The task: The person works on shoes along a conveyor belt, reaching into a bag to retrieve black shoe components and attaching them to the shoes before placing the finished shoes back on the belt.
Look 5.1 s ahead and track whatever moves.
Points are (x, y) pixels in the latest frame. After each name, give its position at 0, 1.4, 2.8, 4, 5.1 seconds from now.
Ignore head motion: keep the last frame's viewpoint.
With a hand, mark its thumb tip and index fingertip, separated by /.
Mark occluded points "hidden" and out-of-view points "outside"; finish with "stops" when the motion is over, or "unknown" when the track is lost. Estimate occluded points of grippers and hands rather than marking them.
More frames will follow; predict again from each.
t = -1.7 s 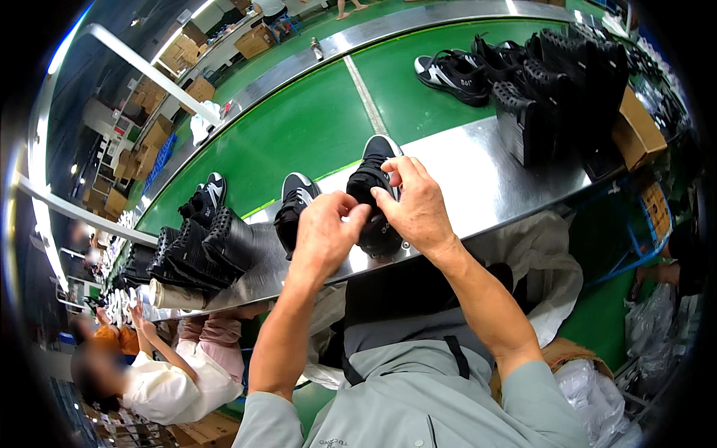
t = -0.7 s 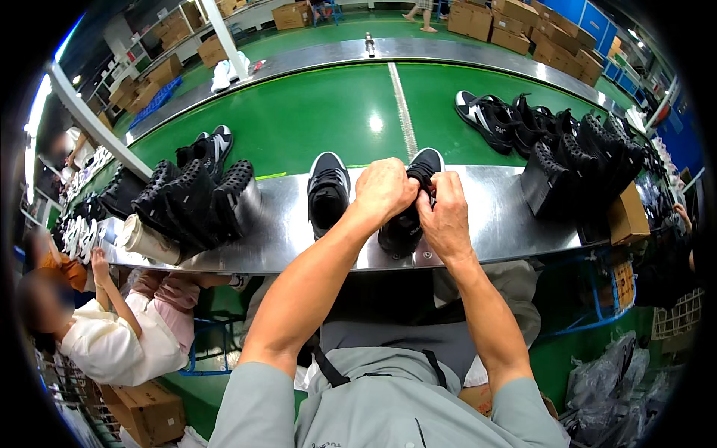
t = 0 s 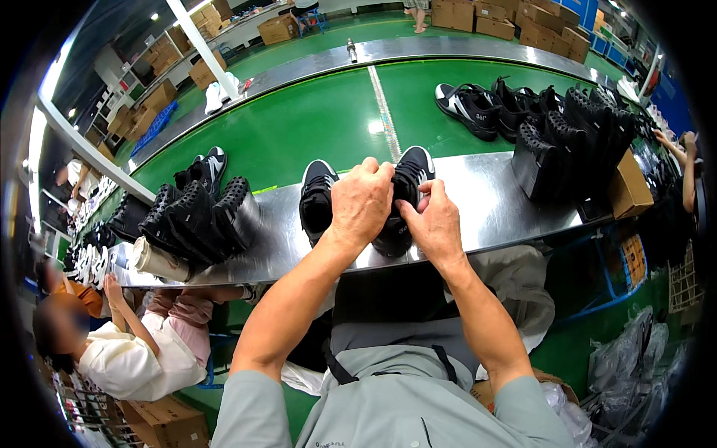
black and grey sneaker: (317, 199) (329, 193) (273, 147) stops
black and grey sneaker: (404, 197) (373, 197) (302, 142) stops
black and grey sneaker: (467, 111) (467, 111) (441, 113) (373, 176) (373, 176)
black and grey sneaker: (497, 103) (497, 103) (481, 129) (430, 192) (462, 194)
black perforated plastic shoe insert: hidden hidden hidden (595, 110) (464, 180)
left hand: (392, 184)/(386, 175) (344, 237)/(344, 224) (365, 208)/(361, 197) (425, 167)/(408, 158) (454, 171)/(448, 139)
right hand: (407, 203)/(426, 188) (392, 192)/(390, 178) (455, 121)/(464, 110) (571, 132)/(592, 135) (471, 184)/(492, 173)

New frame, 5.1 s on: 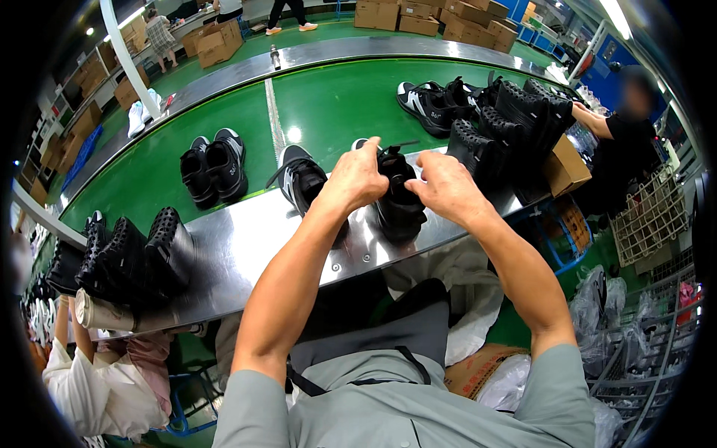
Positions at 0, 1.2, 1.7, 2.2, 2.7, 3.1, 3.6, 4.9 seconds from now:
black and grey sneaker: (307, 188) (307, 188) (307, 188) (307, 188) (307, 188) (307, 188) (307, 188) (311, 216)
black and grey sneaker: (394, 196) (388, 189) (384, 188) (363, 189) (348, 189) stops
black perforated plastic shoe insert: hidden hidden hidden hidden (95, 225) (305, 282) (330, 247) (313, 201)
left hand: (386, 175)/(376, 142) (370, 159)/(365, 156) (377, 174)/(370, 171) (301, 231)/(283, 211) (107, 241)/(87, 244) (312, 299)/(267, 250) (304, 201)/(299, 183) (304, 212)/(293, 184)
right hand: (405, 185)/(425, 172) (397, 183)/(406, 177) (398, 176)/(400, 167) (376, 182)/(392, 169) (345, 206)/(349, 190) (325, 290)/(303, 277) (344, 273)/(365, 244) (326, 219)/(330, 199)

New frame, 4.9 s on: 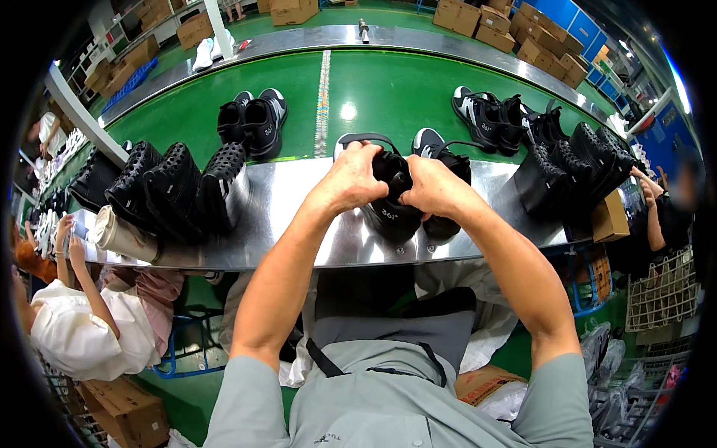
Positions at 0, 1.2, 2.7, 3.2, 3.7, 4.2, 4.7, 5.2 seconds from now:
black and grey sneaker: (387, 193) (375, 191) (283, 119) stops
black and grey sneaker: (476, 118) (476, 118) (467, 119) (413, 152) (384, 174) stops
black and grey sneaker: (504, 120) (504, 120) (495, 114) (446, 142) (433, 180) (430, 186) (441, 212) (450, 196)
black perforated plastic shoe insert: hidden hidden hidden (591, 144) (591, 144) (585, 149) (475, 192) (455, 189)
left hand: (384, 187)/(377, 157) (385, 181)/(392, 168) (382, 206)/(379, 190) (391, 189)/(369, 148) (387, 136)/(377, 127) (417, 154)/(410, 148) (443, 169)/(440, 167) (450, 193)/(438, 145)
right hand: (403, 200)/(410, 183) (394, 186)/(399, 197) (473, 140)/(480, 122) (423, 184)/(437, 175) (576, 159)/(595, 167) (577, 158)/(596, 170) (475, 191)/(493, 202) (460, 200)/(475, 194)

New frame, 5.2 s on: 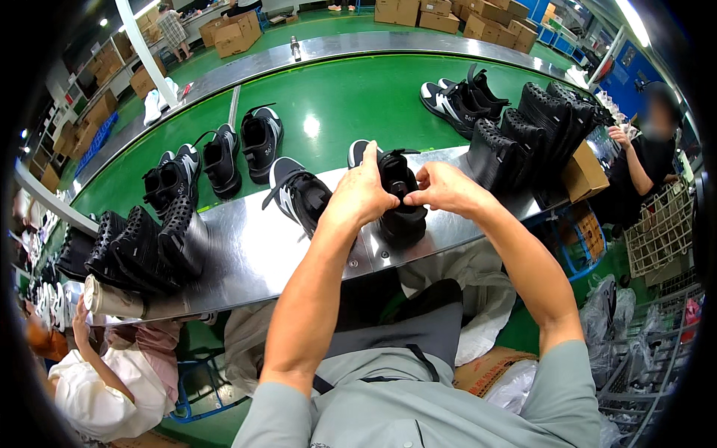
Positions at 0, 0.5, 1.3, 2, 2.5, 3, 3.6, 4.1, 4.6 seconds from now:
black and grey sneaker: (303, 197) (303, 197) (303, 197) (303, 197) (321, 205) (329, 218) (312, 209) (308, 204) (313, 213)
black and grey sneaker: (395, 196) (379, 188) (390, 185) stops
black perforated plastic shoe insert: hidden hidden (115, 229) (317, 280) (368, 215) (328, 198) (316, 220) hidden hidden
left hand: (391, 194)/(371, 148) (363, 203)/(343, 180) (121, 231)/(106, 237) (299, 239)/(297, 219) (318, 188)/(318, 175) (315, 183)/(319, 181) (305, 202)/(296, 180) (312, 196)/(302, 193) (306, 227)/(299, 219)
right hand: (406, 199)/(422, 188) (405, 184)/(405, 192) (342, 202)/(358, 196) (328, 316)/(347, 264) (379, 227)/(409, 207) (338, 211)/(348, 198) (329, 217)/(342, 223) (313, 221)/(329, 222) (319, 228)/(336, 231)

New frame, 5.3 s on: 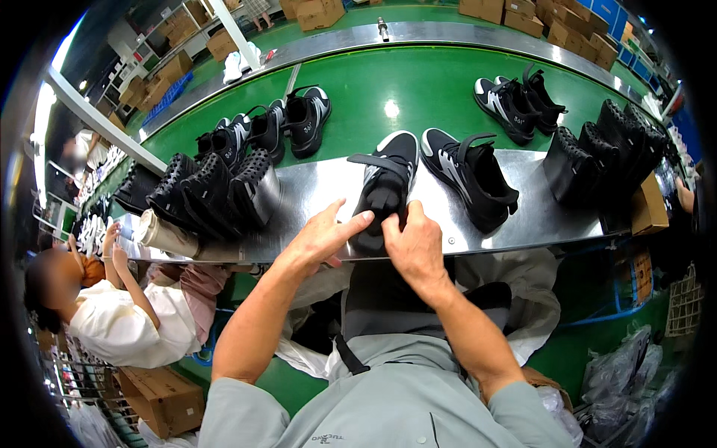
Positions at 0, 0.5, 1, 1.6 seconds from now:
black and grey sneaker: (385, 188) (397, 239) (398, 259) (372, 239)
left hand: (368, 218)/(342, 198) (348, 252)/(369, 203) (351, 254)/(393, 210) (342, 238)/(353, 183)
right hand: (392, 219)/(405, 220) (421, 244)/(420, 224) (403, 246)/(406, 243) (383, 211)/(389, 202)

